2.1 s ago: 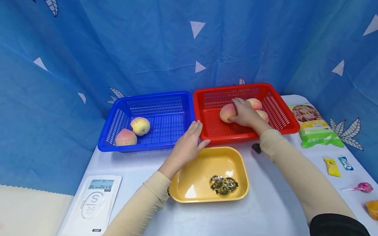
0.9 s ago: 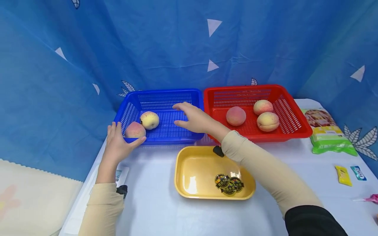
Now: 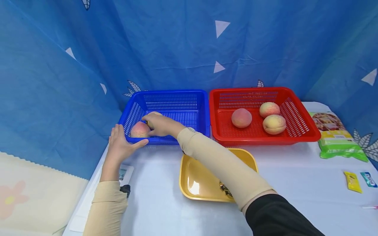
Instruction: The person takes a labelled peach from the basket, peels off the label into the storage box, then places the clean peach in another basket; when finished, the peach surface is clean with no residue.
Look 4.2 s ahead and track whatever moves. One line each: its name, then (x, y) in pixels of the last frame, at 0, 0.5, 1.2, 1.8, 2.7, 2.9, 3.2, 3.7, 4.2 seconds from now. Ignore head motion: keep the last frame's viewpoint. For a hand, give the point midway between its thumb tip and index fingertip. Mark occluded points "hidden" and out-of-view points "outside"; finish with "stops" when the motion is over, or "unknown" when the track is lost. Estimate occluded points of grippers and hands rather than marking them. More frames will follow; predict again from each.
large pink-yellow peach: (141, 130) (141, 131) (147, 131) (158, 130) (169, 113) (175, 110) (184, 108) (194, 113) (207, 120)
black and gold fruit label: hidden hidden hidden hidden (164, 108) (170, 105) (180, 103) (190, 108) (203, 116)
right hand: (142, 127) (140, 130) (144, 128) (154, 128) (166, 113) (172, 111) (182, 109) (191, 113) (205, 121)

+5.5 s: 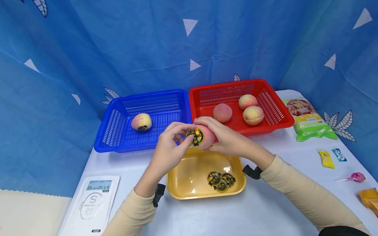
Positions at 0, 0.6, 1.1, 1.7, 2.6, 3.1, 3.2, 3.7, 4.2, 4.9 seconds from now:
large pink-yellow peach: (201, 136) (216, 130) (224, 130) (233, 129) (238, 118) (233, 122) stops
black and gold fruit label: (196, 136) (206, 159) (214, 179) stops
left hand: (194, 134) (204, 157) (214, 181) (208, 164) (199, 129) (199, 128) unknown
right hand: (199, 137) (214, 132) (222, 132) (231, 129) (237, 118) (234, 122) (233, 122) (225, 111) (196, 114) (151, 109)

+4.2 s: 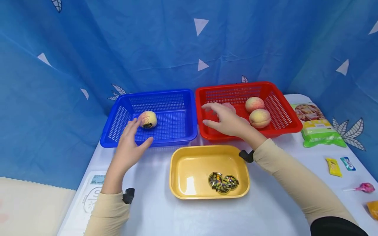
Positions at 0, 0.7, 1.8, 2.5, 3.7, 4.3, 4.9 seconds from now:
yellow peach with pink blush: (148, 120) (148, 120) (149, 119) (159, 121) (160, 104) (185, 114) (194, 119)
black and gold fruit label: (148, 125) (148, 125) (147, 124) (156, 126) (156, 106) (183, 115) (193, 122)
left hand: (144, 129) (119, 134) unknown
right hand: (202, 115) (158, 108) (150, 118) (157, 121) (156, 106) (180, 115) (189, 121)

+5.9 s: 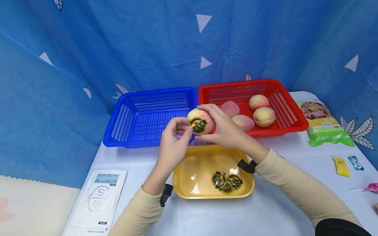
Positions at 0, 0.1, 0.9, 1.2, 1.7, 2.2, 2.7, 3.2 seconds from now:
yellow peach with pink blush: (200, 121) (201, 121) (207, 121) (219, 117) (233, 119) (247, 114) (255, 103) (246, 102)
black and gold fruit label: (198, 125) (198, 126) (202, 129) (207, 141) (212, 171) (216, 184) stops
left hand: (190, 125) (191, 125) (195, 129) (202, 142) (210, 170) (214, 159) (208, 128) (211, 128)
right hand: (195, 124) (196, 124) (203, 122) (215, 118) (228, 120) (243, 114) (253, 102) (245, 101)

